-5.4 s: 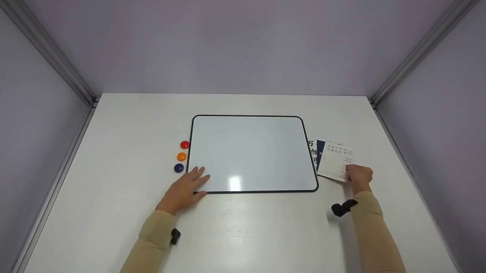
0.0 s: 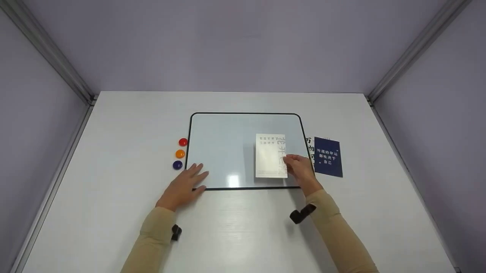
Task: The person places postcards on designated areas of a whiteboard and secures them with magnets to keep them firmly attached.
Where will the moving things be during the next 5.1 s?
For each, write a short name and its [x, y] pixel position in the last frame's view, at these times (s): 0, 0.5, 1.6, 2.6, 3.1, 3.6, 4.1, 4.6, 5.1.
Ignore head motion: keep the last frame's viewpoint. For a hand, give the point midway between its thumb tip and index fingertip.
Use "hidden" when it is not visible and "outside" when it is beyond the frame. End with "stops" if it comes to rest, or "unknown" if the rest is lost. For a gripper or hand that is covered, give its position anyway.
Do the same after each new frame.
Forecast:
white postcard with grey characters: [271, 155] [266, 158] [256, 158] [248, 161] [243, 161] [239, 161] [235, 162] [232, 163] [228, 162]
right hand: [284, 155] [278, 158] [269, 159] [261, 161] [256, 162] [252, 162] [248, 163] [245, 163] [242, 163]

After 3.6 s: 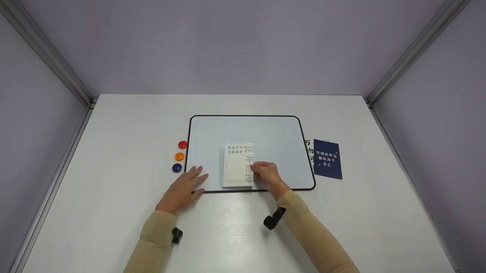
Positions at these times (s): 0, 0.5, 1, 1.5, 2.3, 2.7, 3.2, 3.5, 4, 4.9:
white postcard with grey characters: [238, 164] [235, 164] [231, 165] [228, 165] [225, 166] stops
right hand: [251, 165] [248, 165] [244, 166] [241, 165] [238, 167] [239, 168] [239, 170] [239, 170] [240, 170] [240, 175]

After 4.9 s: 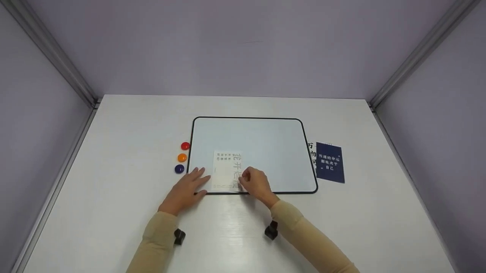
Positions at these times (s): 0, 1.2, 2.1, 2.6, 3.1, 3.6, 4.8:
left hand: [210, 182] [201, 174] [190, 172] [184, 170] stops
right hand: [242, 177] [232, 185] [231, 190] [232, 190] unknown

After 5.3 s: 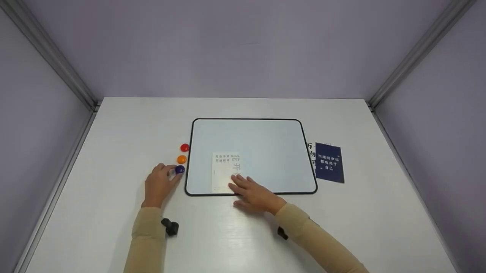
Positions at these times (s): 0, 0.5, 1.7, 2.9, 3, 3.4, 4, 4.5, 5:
round blue magnet: [180, 170] [182, 165] [201, 162] [214, 154] [216, 154] [221, 153] [221, 150] stops
left hand: [181, 170] [184, 167] [201, 163] [215, 154] [216, 154] [221, 153] [222, 150] stops

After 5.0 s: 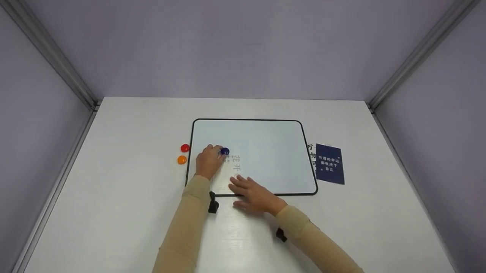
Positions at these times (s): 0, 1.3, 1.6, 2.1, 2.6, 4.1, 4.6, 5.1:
left hand: [225, 150] [225, 151] [225, 151] [224, 152] [223, 155] [213, 176] [213, 182] [212, 184]
right hand: [233, 192] [231, 192] [231, 194] [233, 191] [237, 189] [247, 186] [252, 186] [258, 184]

